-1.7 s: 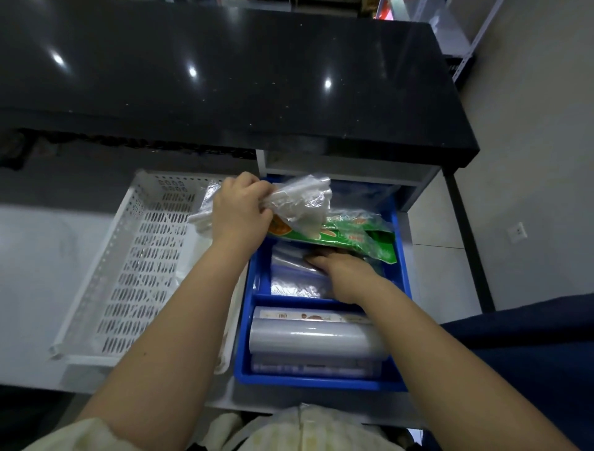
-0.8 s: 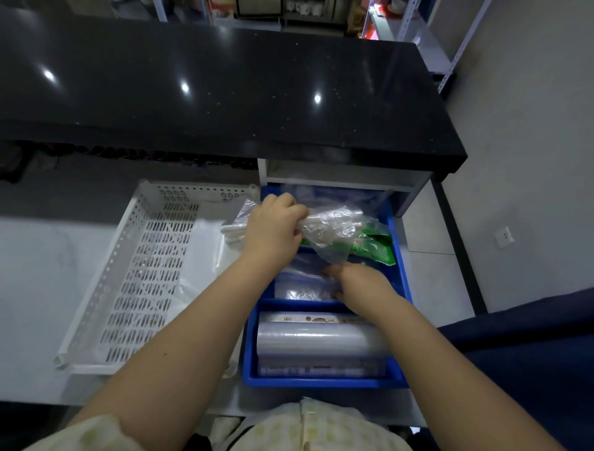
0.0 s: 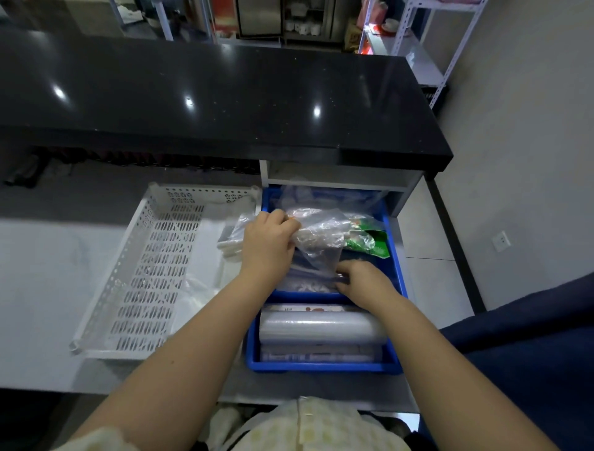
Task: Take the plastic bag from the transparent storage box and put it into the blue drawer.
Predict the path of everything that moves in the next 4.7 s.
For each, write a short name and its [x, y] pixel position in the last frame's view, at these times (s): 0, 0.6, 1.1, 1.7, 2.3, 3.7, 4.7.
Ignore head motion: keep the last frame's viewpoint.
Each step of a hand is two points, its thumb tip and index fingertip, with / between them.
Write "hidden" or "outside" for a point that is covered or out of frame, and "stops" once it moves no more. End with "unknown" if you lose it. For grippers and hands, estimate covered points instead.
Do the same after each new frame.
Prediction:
crumpled clear plastic bag bundle: [288, 238] [286, 208] [277, 205] [272, 204] [257, 210] [279, 205] [290, 217]
folded clear plastic bag bundle: [320, 280] [320, 273] [316, 273] [307, 273] [315, 272] [315, 270] [342, 268]
green and orange plastic packet: [345, 236] [333, 235] [332, 234] [330, 235] [332, 230] [340, 203] [334, 205]
left hand: [284, 244]/[294, 233] [285, 208]/[294, 196] [275, 204]/[283, 192] [270, 203]/[278, 190] [257, 210]/[264, 197] [277, 203]/[288, 192] [288, 213]/[299, 201]
right hand: [334, 285]/[326, 273] [331, 284]/[318, 263] [328, 274]/[318, 266] [319, 284]/[306, 264] [335, 266]/[325, 246] [328, 284]/[313, 253] [354, 282]/[350, 263]

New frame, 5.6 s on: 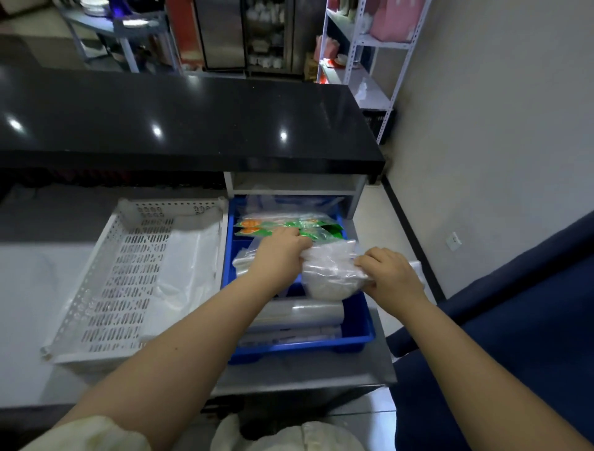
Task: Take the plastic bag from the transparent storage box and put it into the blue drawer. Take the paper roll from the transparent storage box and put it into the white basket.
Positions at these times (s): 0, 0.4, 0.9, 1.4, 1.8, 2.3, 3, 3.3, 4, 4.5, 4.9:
folded clear plastic bag bundle: [357, 273] [355, 277] [341, 268] [289, 264] [286, 264] [278, 268] hidden hidden hidden hidden hidden
left hand: [296, 255]/[304, 253] [290, 260]/[293, 265] [279, 250]/[283, 228] [271, 271]/[273, 251] [271, 276]/[269, 278] [246, 269]/[245, 251] outside outside outside outside outside
right hand: [365, 286]/[362, 271] [361, 285]/[360, 271] [351, 277]/[345, 260] [296, 269]/[283, 257] [290, 278]/[292, 277] [258, 271]/[255, 267] outside outside outside outside outside

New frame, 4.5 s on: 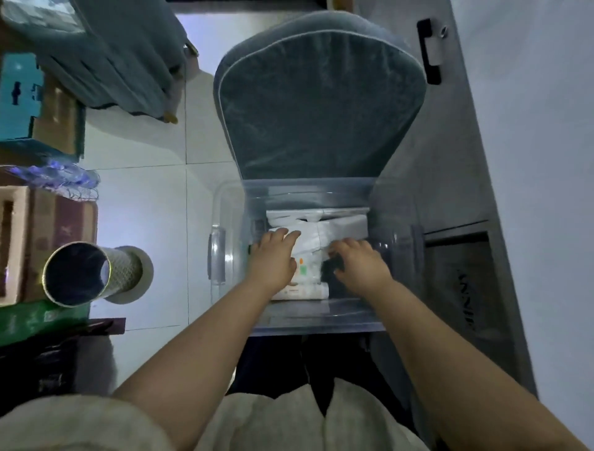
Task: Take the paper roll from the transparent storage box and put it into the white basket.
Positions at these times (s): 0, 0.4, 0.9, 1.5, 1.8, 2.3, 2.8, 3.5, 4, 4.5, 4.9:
white rubber-banded bag roll: [317, 215] [315, 213] [317, 222] [331, 220] [358, 199] [497, 365] outside hidden hidden hidden outside
white rubber-banded bag roll: [317, 232] [315, 235] [320, 254] [343, 249] [365, 236] [463, 426] outside hidden hidden hidden outside
left hand: [291, 258]/[296, 229] [287, 229]/[299, 208] [293, 228]/[302, 217] [301, 224]/[310, 210] [315, 203]/[336, 188] [459, 359]/[492, 363] outside unknown
right hand: [339, 269]/[332, 246] [329, 249]/[320, 224] [332, 254]/[326, 237] [365, 258]/[355, 249] [379, 252]/[375, 242] outside outside unknown

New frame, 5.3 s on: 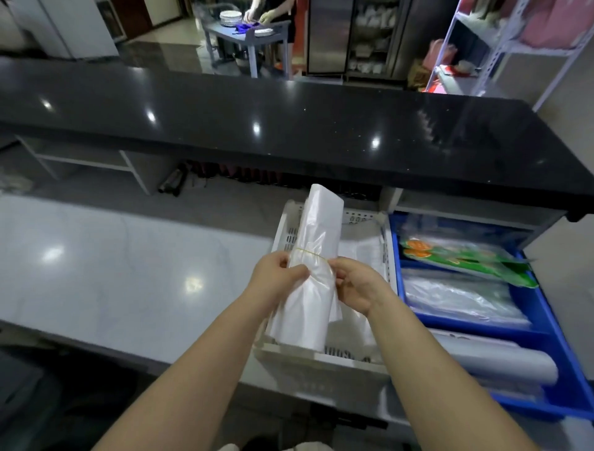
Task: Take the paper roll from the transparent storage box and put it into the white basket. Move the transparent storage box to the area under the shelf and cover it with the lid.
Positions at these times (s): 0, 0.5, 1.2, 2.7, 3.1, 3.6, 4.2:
white rubber-banded bag roll: [311, 265] [292, 278] hidden hidden hidden hidden [310, 290]
left hand: [305, 271]/[302, 270] [259, 273]/[256, 257] outside outside outside outside outside
right hand: [322, 265]/[316, 264] [308, 272]/[311, 262] outside outside outside outside outside

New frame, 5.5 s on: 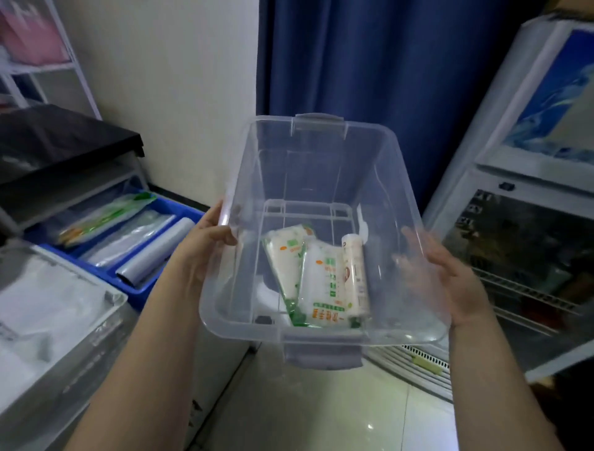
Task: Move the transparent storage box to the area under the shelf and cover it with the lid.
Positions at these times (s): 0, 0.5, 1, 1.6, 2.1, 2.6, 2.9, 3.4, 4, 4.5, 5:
transparent storage box: [320, 237] [289, 145] [244, 127] [230, 116] [194, 125] [138, 106] [112, 107] [50, 110] outside outside outside
left hand: [229, 246]/[243, 202] [226, 159]/[225, 127] [194, 151]/[188, 123] [203, 142]/[192, 120] [173, 148]/[155, 138] [111, 125]/[94, 113] [88, 124]/[72, 110] [35, 128]/[9, 121] outside outside outside
right hand: [422, 252]/[413, 229] [349, 145]/[341, 121] [292, 124]/[281, 99] [262, 114]/[247, 94] [225, 117]/[209, 103] [169, 99]/[154, 90] [141, 101]/[125, 96] [82, 101]/[61, 97] outside outside outside

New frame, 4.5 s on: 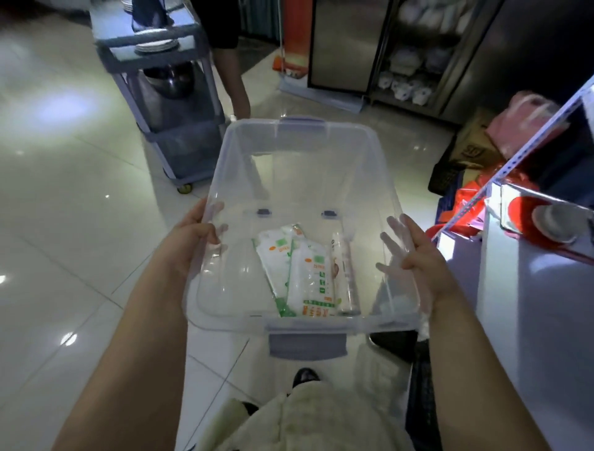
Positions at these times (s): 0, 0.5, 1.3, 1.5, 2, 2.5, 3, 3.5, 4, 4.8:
transparent storage box: [303, 232] [317, 149] [402, 129] [407, 141] [405, 166] [422, 204] [441, 233] [442, 239] [450, 233] [458, 231]
left hand: [215, 247]/[224, 198] [261, 132]/[279, 103] [359, 105]/[369, 103] [360, 116]/[379, 114] [373, 131]/[392, 136] [393, 162]/[413, 172] [424, 196]/[434, 199] [419, 200]/[417, 203] [432, 198]/[429, 199] [437, 261]/[443, 266]
right hand: [401, 267]/[398, 220] [366, 179]/[373, 162] [424, 160]/[432, 151] [417, 167]/[428, 161] [374, 184]/[385, 186] [379, 216]/[390, 224] [411, 248]/[423, 255] [405, 246]/[404, 250] [417, 240]/[419, 250] [394, 279]/[396, 289]

